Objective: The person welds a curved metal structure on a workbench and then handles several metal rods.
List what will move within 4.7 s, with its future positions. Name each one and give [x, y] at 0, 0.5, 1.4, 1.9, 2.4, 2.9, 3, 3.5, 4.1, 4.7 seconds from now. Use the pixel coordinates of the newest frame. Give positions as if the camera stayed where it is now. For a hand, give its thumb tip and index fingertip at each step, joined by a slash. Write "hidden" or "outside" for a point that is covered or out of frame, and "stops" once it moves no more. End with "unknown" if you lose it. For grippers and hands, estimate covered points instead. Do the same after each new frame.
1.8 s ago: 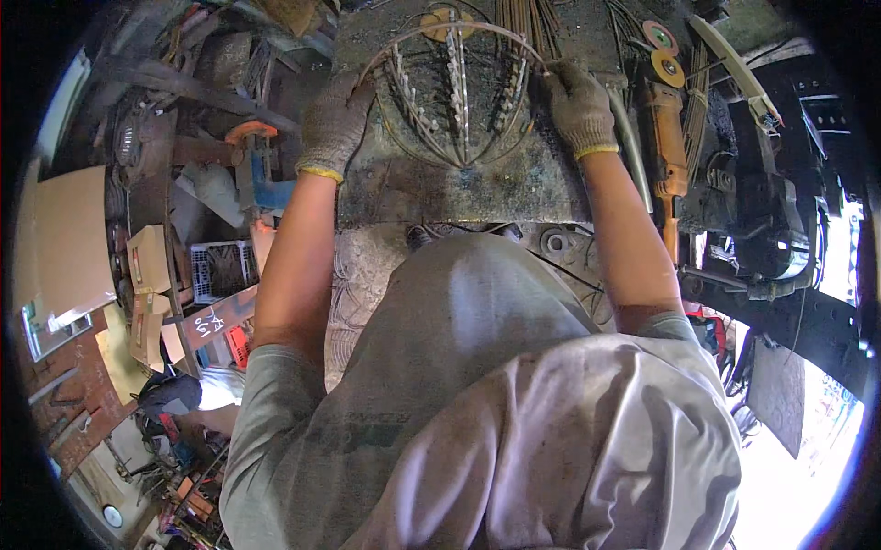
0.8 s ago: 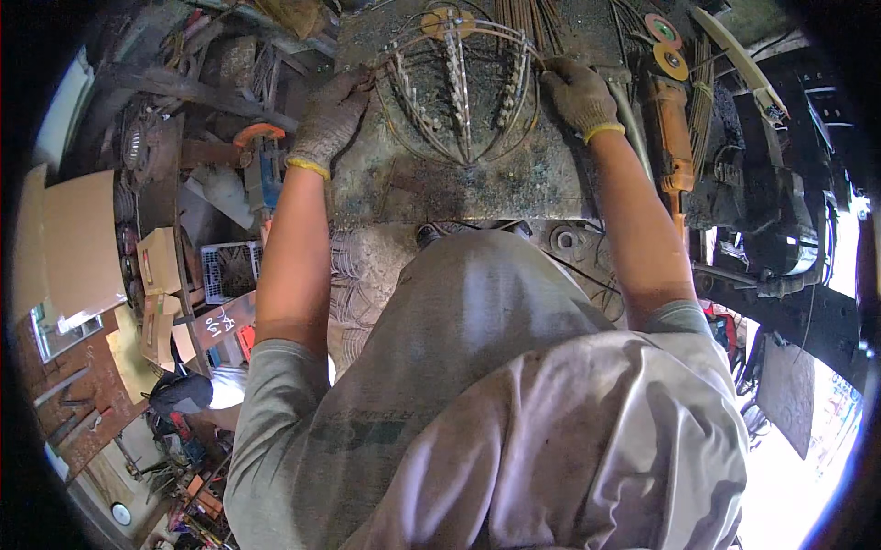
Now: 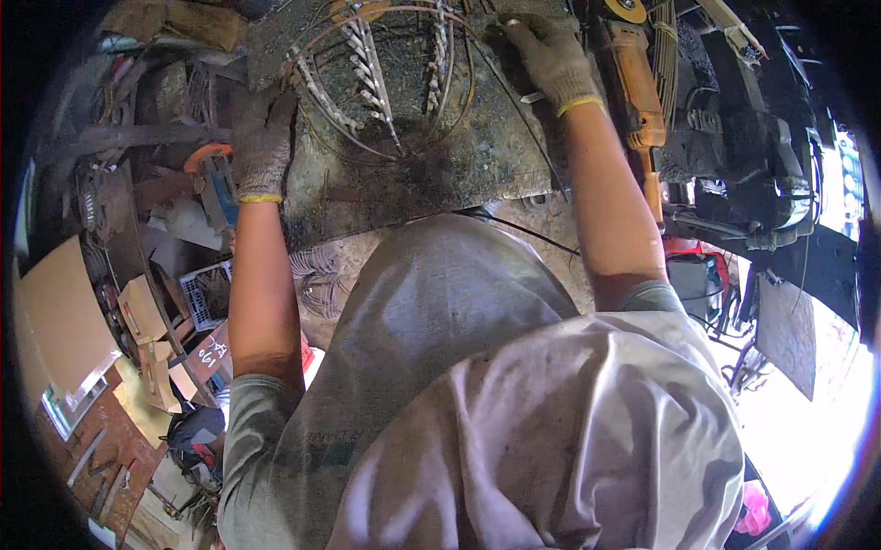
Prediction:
curved rusty metal rod: [379, 10] [379, 12] [370, 12] outside outside outside stops
left hand: [289, 97]/[277, 89] [288, 98]/[275, 90] [293, 90]/[283, 82] [265, 71]/[260, 68] [288, 29]/[277, 29] [285, 50]/[271, 45] [285, 53]/[269, 50] [281, 61]/[270, 66] [270, 67]/[260, 66] [277, 67]/[270, 68]
right hand: [510, 30]/[510, 18] [476, 42]/[479, 30] [480, 39]/[485, 30] [491, 10]/[495, 8] outside [539, 5]/[546, 7] [529, 5]/[536, 6] outside outside outside

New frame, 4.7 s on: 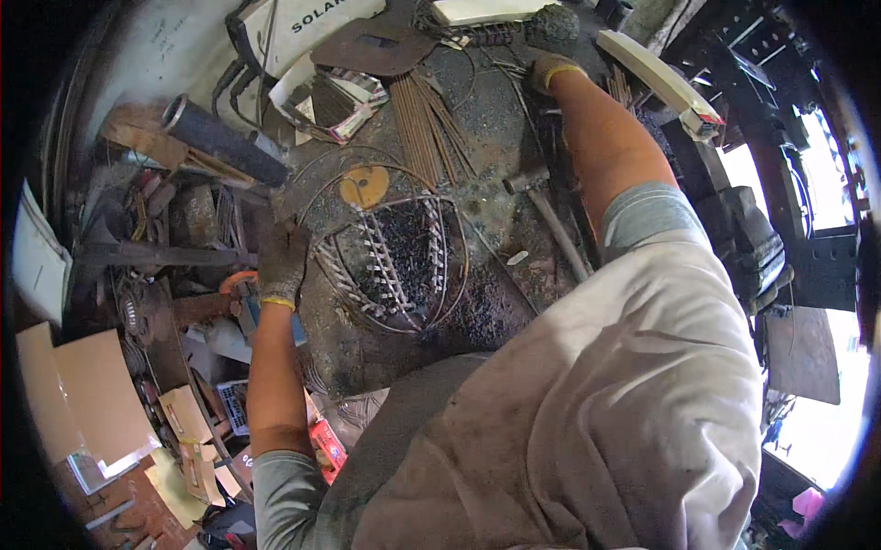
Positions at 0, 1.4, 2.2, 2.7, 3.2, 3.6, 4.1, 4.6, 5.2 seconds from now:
curved rusty metal rod: [344, 148] [344, 148] [329, 158] [341, 151] [312, 57] [440, 182] [514, 230] [501, 249] [497, 223]
curved steel rod: hidden [487, 49] [473, 111] [459, 76] [543, 67] [471, 158] [506, 185] [493, 287] [503, 212]
curved steel rod: hidden [485, 52] [471, 114] [446, 89] [532, 115] [472, 208] [517, 223] [517, 347] [512, 403]
left hand: [302, 231]/[296, 227] [306, 221]/[299, 219] [312, 223]/[304, 220] [282, 187]/[286, 189] [236, 132]/[243, 126] [345, 207]/[352, 187] [422, 246]/[405, 215] [445, 227]/[442, 229] [431, 213]/[426, 196]
right hand: [536, 69]/[536, 60] [480, 52]/[474, 43] [471, 116]/[471, 106] [448, 46]/[442, 44] outside [592, 86]/[592, 88] [620, 162]/[617, 163] [560, 283]/[593, 253] [530, 238]/[522, 222]

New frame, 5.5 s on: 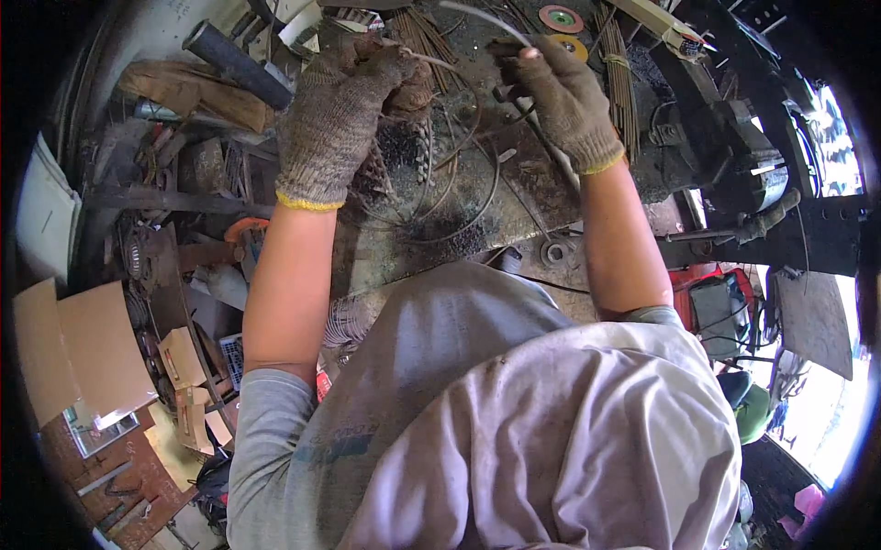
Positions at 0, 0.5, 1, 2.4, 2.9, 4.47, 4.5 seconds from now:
curved rusty metal rod: [465, 80] [461, 72] [512, 66] [419, 72] [430, 90] [405, 101] [405, 99]
curved steel rod: [509, 30] [469, 63] [554, 44] [459, 95] [452, 67] [418, 99] [418, 100]
left hand: [402, 59]/[396, 56] [427, 67]/[431, 54] [464, 32]/[464, 24] [276, 56]/[275, 49] [368, 77]/[361, 64] [358, 62]/[352, 50] [351, 61]/[347, 49]
right hand: [516, 55]/[507, 50] [479, 80]/[467, 76] [554, 59]/[527, 55] [486, 107]/[473, 116] [475, 76]/[457, 87] [434, 152]/[437, 131] [437, 155]/[435, 137]

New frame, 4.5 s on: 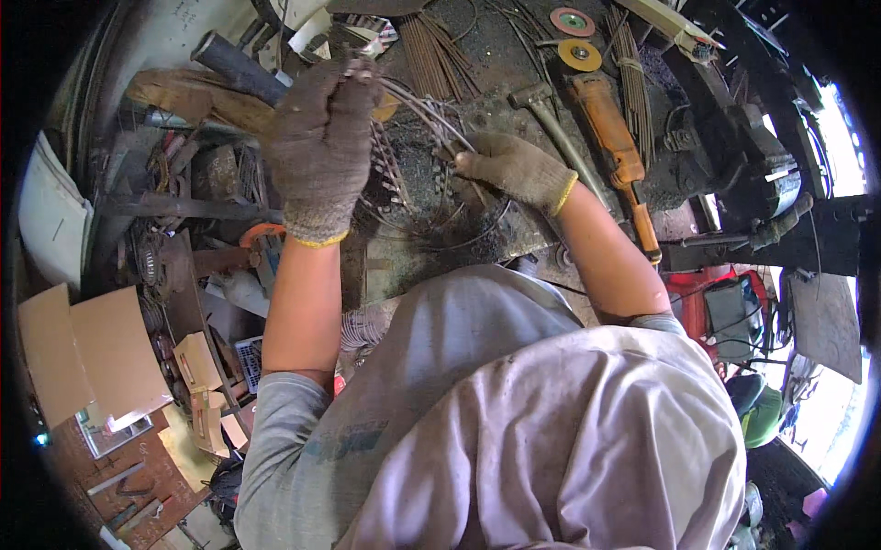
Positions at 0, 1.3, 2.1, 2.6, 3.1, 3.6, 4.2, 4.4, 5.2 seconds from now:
curved rusty metal rod: [417, 113] [401, 88] [413, 204] [421, 203] [322, 169] [298, 191] [348, 184] [346, 185] [310, 191]
curved steel rod: [431, 113] [408, 92] [417, 204] [426, 202] [326, 166] [302, 190] [352, 179] [350, 181] [318, 186]
curved steel rod: [491, 227] [491, 227] [491, 227] [491, 227] [487, 223] [427, 172] [339, 205] [344, 221] [313, 201]
left hand: [362, 78]/[357, 65] [283, 148]/[277, 142] [359, 259]/[361, 241] [365, 244]/[367, 235] [293, 226]/[311, 224] [312, 219]/[330, 205] [345, 170]/[364, 157] [342, 175]/[363, 161] [279, 175]/[282, 155]
right hand: [451, 166]/[448, 148] [488, 146]/[465, 131] [489, 215]/[463, 194] [524, 164]/[530, 157] [509, 223]/[497, 215] [498, 168]/[491, 171] [359, 196]/[374, 161] [358, 211]/[366, 164] [400, 242]/[400, 201]

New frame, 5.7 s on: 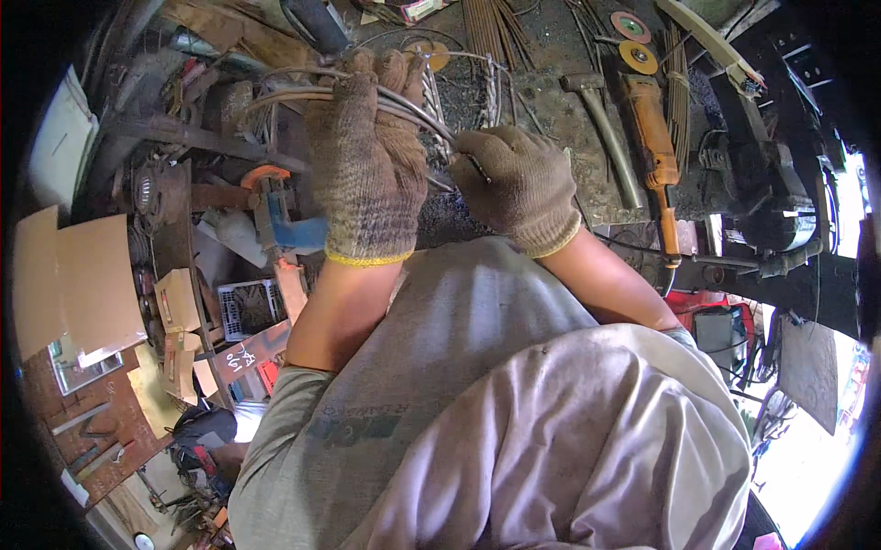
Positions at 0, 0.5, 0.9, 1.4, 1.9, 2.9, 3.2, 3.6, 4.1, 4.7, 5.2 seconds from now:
curved rusty metal rod: [344, 95] [361, 94] [394, 112] [409, 144] [392, 125] [379, 86] [381, 110] [303, 142] [292, 148] [267, 140] [286, 69]
curved steel rod: [358, 91] [372, 89] [401, 107] [414, 139] [396, 122] [385, 85] [389, 109] [308, 145] [297, 147] [271, 139] [290, 70]
curved steel rod: [372, 85] [381, 86] [410, 105] [429, 136] [400, 118] [390, 95] [402, 120] [515, 28] [589, 35] [568, 45] [568, 45]
left hand: [362, 79]/[357, 54] [380, 79]/[379, 66] [368, 84]/[380, 65] [323, 85]/[342, 57] [358, 95]/[370, 69] [392, 179]/[420, 131] [404, 146]/[412, 110] [305, 135]/[312, 113] [301, 163]/[305, 138] [289, 166]/[293, 149] [278, 107]/[288, 103]
right hand: [458, 166]/[460, 144] [476, 159]/[480, 146] [479, 180]/[461, 170] [500, 198]/[448, 176] [464, 199]/[455, 187] [464, 217]/[454, 208] [476, 214]/[461, 199] [552, 132]/[536, 125] [579, 96]/[568, 92] [560, 113]/[566, 105] [539, 182]/[541, 166]

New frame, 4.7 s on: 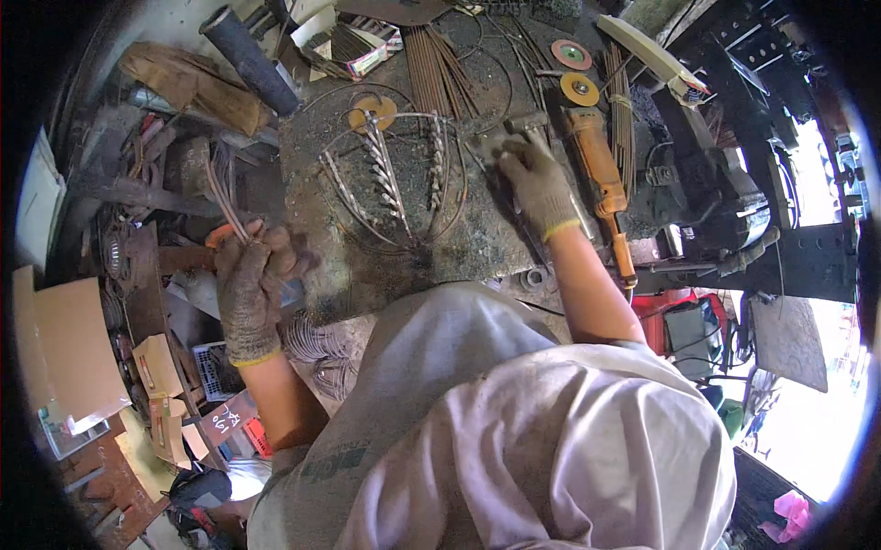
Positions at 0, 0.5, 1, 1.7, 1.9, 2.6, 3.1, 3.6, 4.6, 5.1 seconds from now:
curved rusty metal rod: [231, 217] [242, 144] [331, 106] [350, 126] [356, 122] [356, 125] [353, 118] [274, 29] [369, 118] [350, 155]
curved steel rod: [235, 216] [246, 144] [333, 109] [353, 128] [358, 123] [358, 126] [355, 120] [276, 30] [374, 118] [355, 153]
curved dark metal rod: [480, 34] [480, 34] [480, 34] [480, 34] [480, 34] [494, 25] [593, 24] [593, 67] [365, 91] [361, 155]
left hand: [255, 242]/[257, 224] [239, 184]/[247, 177] [301, 127]/[304, 114] [317, 148]/[322, 131] [318, 147]/[322, 132] [320, 146]/[322, 134] [316, 141]/[317, 134] [250, 86]/[256, 85] [344, 86]/[374, 82] [254, 93]/[277, 71]
right hand: [507, 158]/[512, 147] [492, 229]/[493, 213] [489, 231]/[489, 215] [503, 175]/[505, 163] [495, 69]/[491, 55] [486, 19]/[484, 13] [608, 10]/outside [625, 5]/[604, 1] [419, 5]/[408, 22] [425, 213]/[437, 160]

